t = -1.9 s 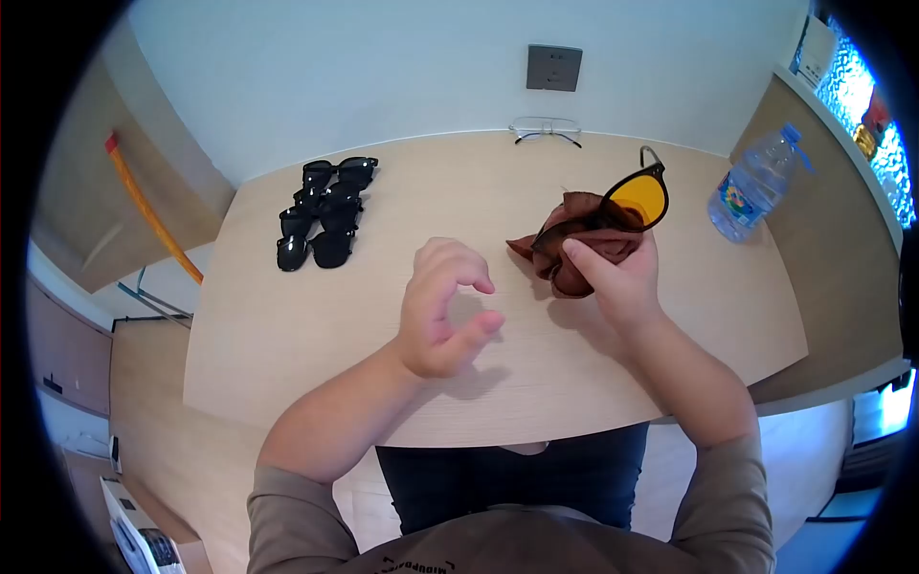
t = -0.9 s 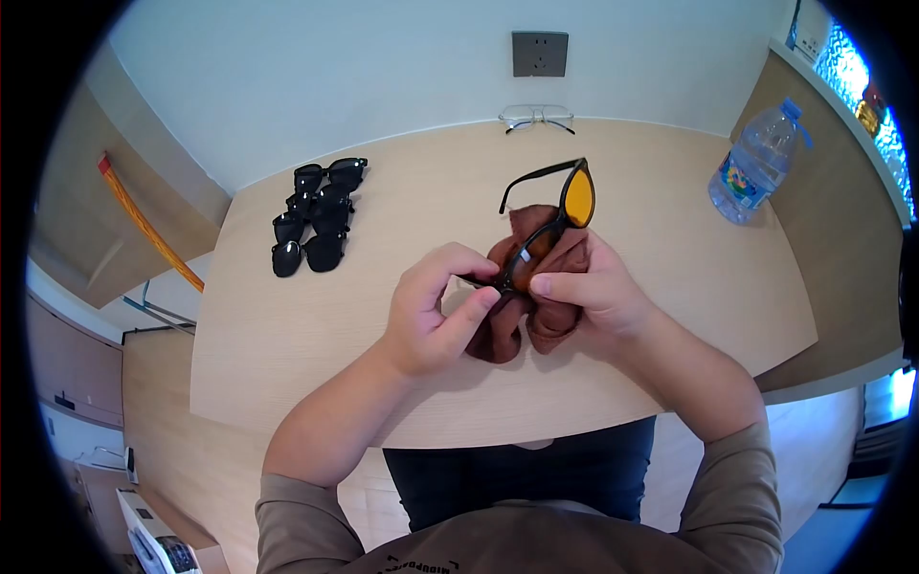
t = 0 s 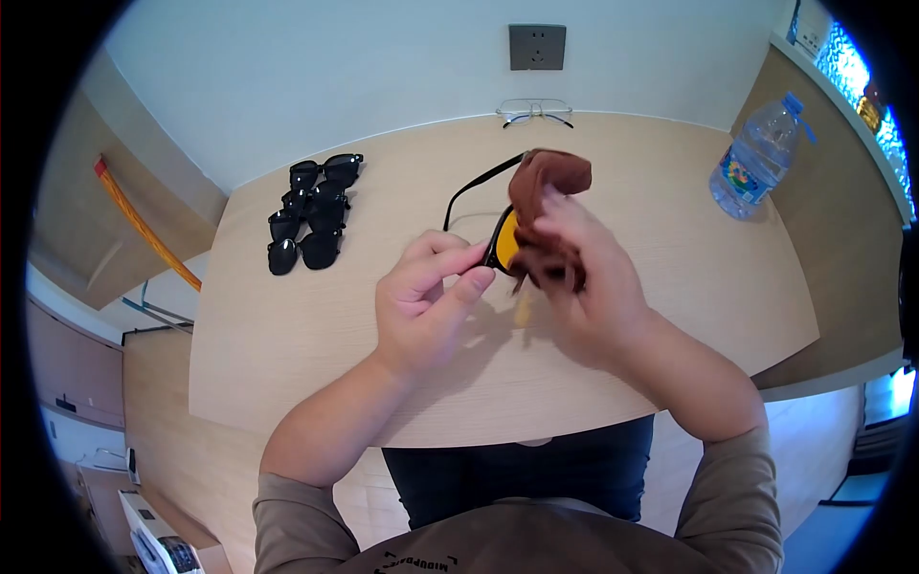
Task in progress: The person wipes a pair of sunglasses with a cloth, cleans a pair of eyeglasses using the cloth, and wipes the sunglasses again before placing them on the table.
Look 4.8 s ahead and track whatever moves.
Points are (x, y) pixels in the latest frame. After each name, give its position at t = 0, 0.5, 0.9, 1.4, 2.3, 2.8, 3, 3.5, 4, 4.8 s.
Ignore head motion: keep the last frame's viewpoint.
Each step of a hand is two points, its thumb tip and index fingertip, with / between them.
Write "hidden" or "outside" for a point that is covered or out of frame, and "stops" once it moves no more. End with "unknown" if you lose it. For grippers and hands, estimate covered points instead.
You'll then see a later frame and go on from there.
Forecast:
black-framed sunglasses with yellow lenses: (514, 210) (523, 201) (535, 212) (561, 211) (555, 217) (526, 232) (511, 254) (528, 260) (537, 270) (562, 237)
brown cleaning cloth: (546, 212) (592, 202) (583, 220) (586, 217) (610, 215) (587, 229) (558, 255) (559, 245) (568, 247) (553, 260)
left hand: (483, 280)/(488, 249) (454, 268)/(464, 235) (449, 277)/(468, 244) (476, 290)/(488, 257) (474, 279)/(486, 246) (474, 276)/(477, 247) (474, 275)/(478, 249) (480, 270)/(492, 250) (498, 286)/(502, 256) (506, 294)/(502, 282)
right hand: (533, 286)/(532, 230) (585, 205)/(589, 177) (605, 194)/(574, 177) (606, 219)/(579, 174) (632, 200)/(608, 164) (575, 244)/(584, 191) (549, 276)/(557, 211) (582, 230)/(559, 194) (565, 248)/(565, 198) (525, 272)/(548, 230)

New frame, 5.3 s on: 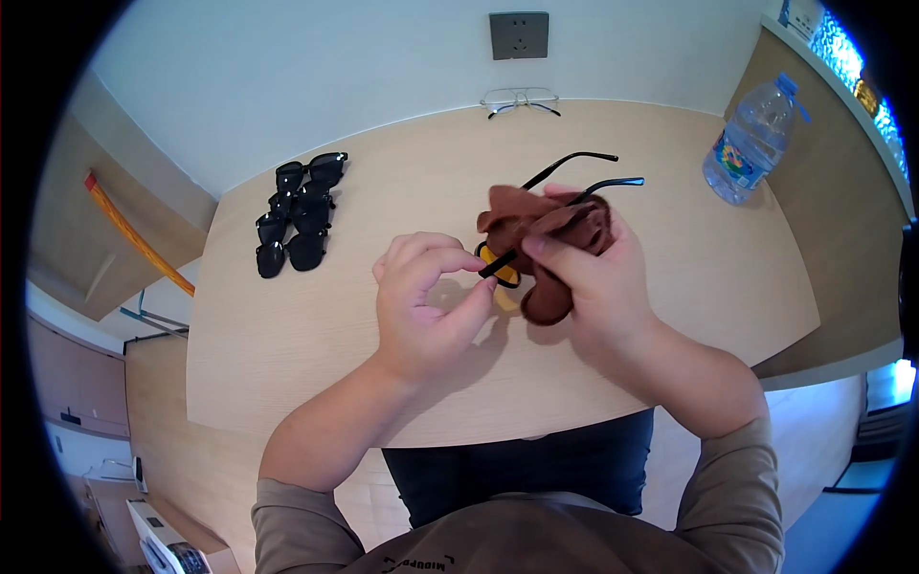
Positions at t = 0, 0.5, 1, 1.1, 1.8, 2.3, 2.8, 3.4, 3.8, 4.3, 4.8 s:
black-framed sunglasses with yellow lenses: (514, 251) (513, 251) (514, 258) (513, 257) (495, 235) (495, 238) (494, 239) (486, 231) (477, 236) (467, 237) (481, 239)
brown cleaning cloth: (549, 241) (553, 229) (531, 246) (531, 245) (589, 192) (561, 218) (551, 224) (548, 227) (523, 248) (542, 233) (584, 199)
left hand: (480, 284)/(476, 267) (482, 283)/(487, 252) (485, 288)/(493, 263) (481, 283)/(489, 261) (473, 274)/(478, 253) (480, 277)/(487, 258) (481, 275)/(486, 253) (484, 281)/(486, 264) (485, 292)/(480, 279) stops
right hand: (537, 238)/(545, 193) (554, 228)/(567, 183) (522, 265)/(537, 216) (520, 262)/(536, 218) (625, 161)/(601, 143) (569, 197)/(541, 171) (560, 209)/(552, 180) (557, 212)/(546, 179) (522, 262)/(530, 219) (556, 228)/(559, 186) (611, 178)/(588, 149)

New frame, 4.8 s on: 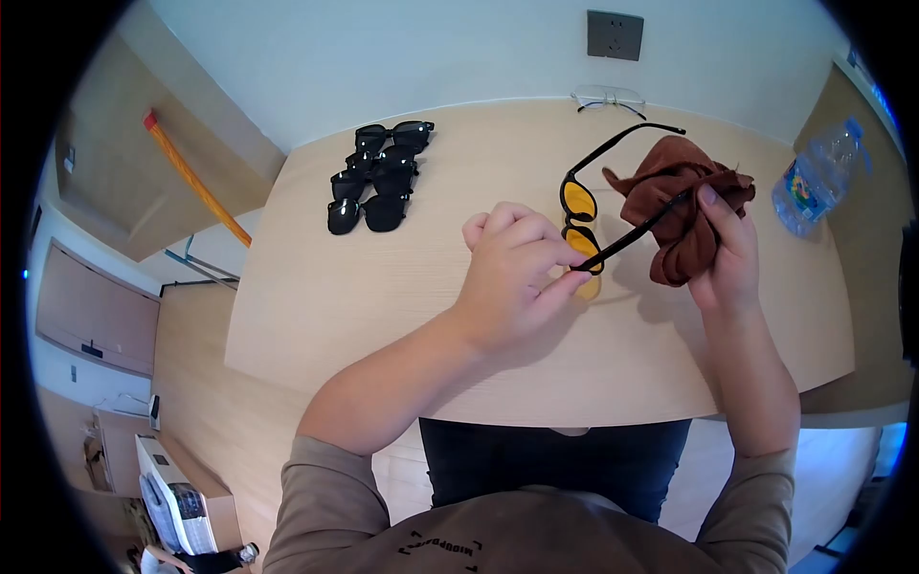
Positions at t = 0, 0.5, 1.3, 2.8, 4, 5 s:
black-framed sunglasses with yellow lenses: (580, 224) (583, 213) (623, 267) (608, 285) (567, 233) (589, 255)
brown cleaning cloth: (681, 202) (715, 179) (652, 205) (659, 209) (672, 195) (680, 186)
left hand: (578, 279)/(574, 267) (576, 276)/(572, 259) (601, 346)/(606, 338) (596, 270)/(596, 285) (553, 224)/(565, 241) (575, 240)/(587, 253)
right hand: (709, 187)/(688, 156) (744, 161)/(730, 140) (645, 206)/(656, 180) (663, 202)/(670, 183) (661, 210)/(695, 147) (601, 327)/(586, 246)

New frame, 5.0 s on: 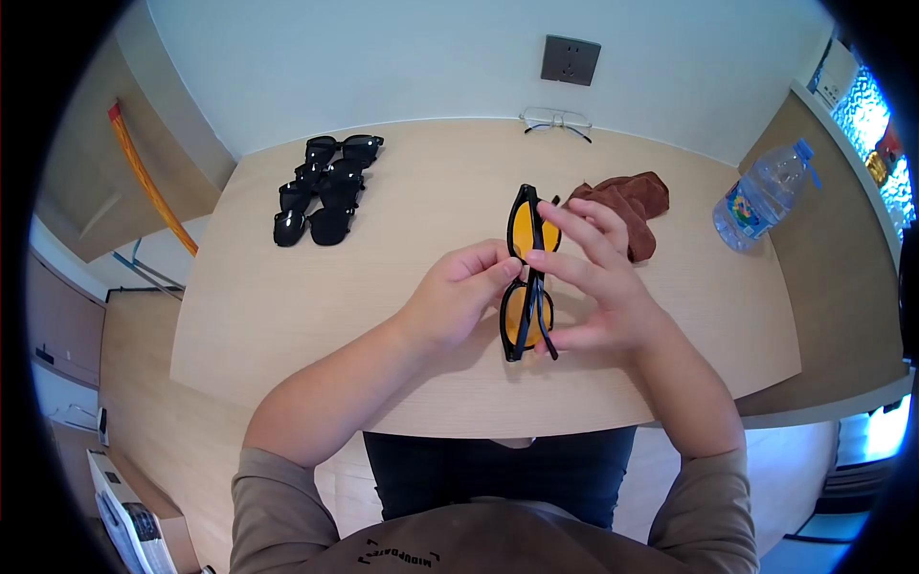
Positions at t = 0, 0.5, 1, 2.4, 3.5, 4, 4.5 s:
black-framed sunglasses with yellow lenses: (528, 273) (515, 261) (516, 237) (310, 284) (307, 256) stops
clear wire-framed eyeglasses: (556, 123) (556, 123) (556, 123) (556, 123) (556, 123) (550, 119) (539, 135)
left hand: (516, 259)/(527, 270) (499, 243)/(515, 254) (497, 241)/(498, 242) (297, 280)/(304, 274) (290, 253)/(302, 224) (435, 356)/(463, 345) (420, 341)/(443, 329)
right hand: (541, 340)/(527, 264) (522, 362)/(510, 272) (550, 282)/(551, 233) (541, 265)/(525, 265) (560, 223)/(559, 217) (566, 115)/(568, 117) (550, 129)/(548, 120)

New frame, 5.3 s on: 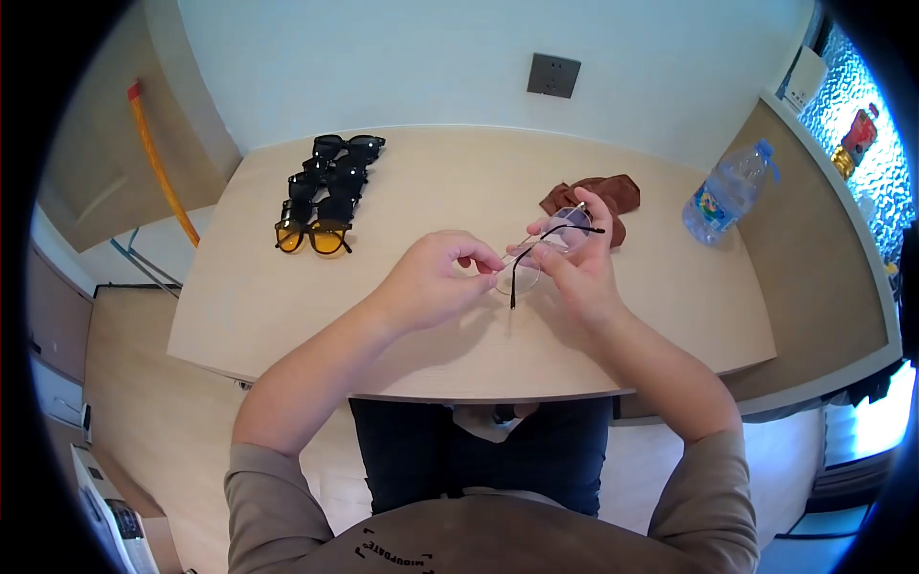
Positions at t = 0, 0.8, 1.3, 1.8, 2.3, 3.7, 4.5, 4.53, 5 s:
brown cleaning cloth: (600, 202) (600, 202) (600, 202) (600, 202) (600, 202) (552, 231) (551, 238) stops
clear wire-framed eyeglasses: (541, 251) (515, 265) (535, 277) (548, 295) (519, 310) (545, 291) (525, 289) stops
left hand: (492, 281)/(496, 271) (476, 288)/(477, 277) (487, 339)/(497, 334) (509, 283)/(514, 252) (520, 259)/(521, 253) (522, 255)/(536, 248) (516, 256)/(536, 252) (517, 255)/(538, 250) (520, 256)/(542, 240)
right hand: (541, 252)/(569, 197) (550, 251)/(545, 244) (569, 232)/(570, 230) (560, 253)/(558, 245) (571, 235)/(576, 210) (571, 239)/(582, 212) (568, 236)/(579, 218) stops

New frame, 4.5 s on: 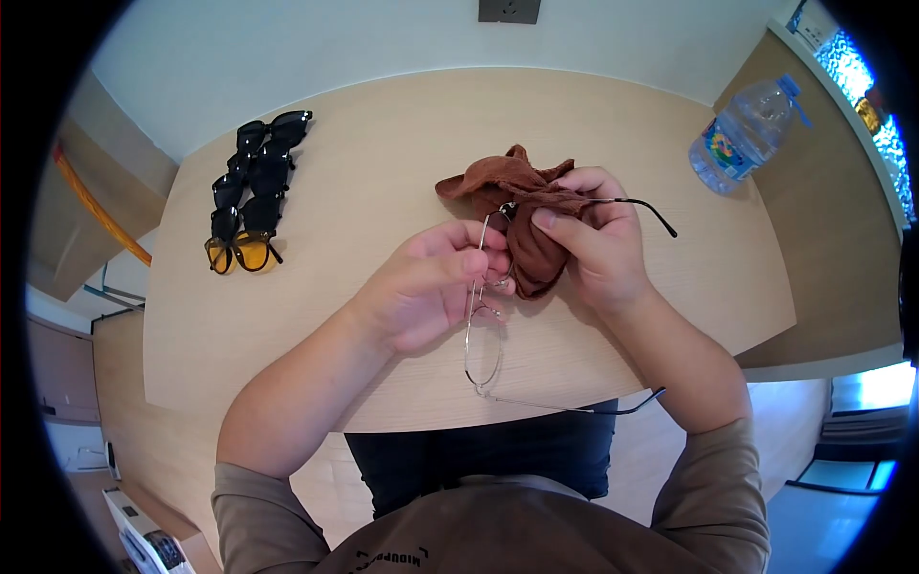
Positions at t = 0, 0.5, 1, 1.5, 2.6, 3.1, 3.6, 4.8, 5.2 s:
brown cleaning cloth: (523, 210) (522, 212) (569, 188) (575, 183) (601, 179) (525, 243) (528, 258) (509, 263) (510, 274)
clear wire-framed eyeglasses: (485, 301) (491, 303) (498, 302) (495, 302) (475, 277) (495, 278) (518, 280) (511, 273) (513, 285)
left hand: (466, 256)/(501, 236) (472, 257)/(506, 220) (476, 258)/(504, 227) (476, 257)/(498, 224) (445, 236)/(477, 191) (487, 251)/(484, 188) (502, 274)/(493, 245) (490, 254)/(487, 247) (498, 265)/(493, 262)
right hand: (543, 213)/(556, 184) (543, 212)/(553, 184) (604, 169)/(595, 147) (615, 173)/(617, 152) (640, 157)/(630, 139) (523, 251)/(520, 186) (532, 246)/(530, 196) (526, 233)/(539, 199) (505, 245)/(530, 211)

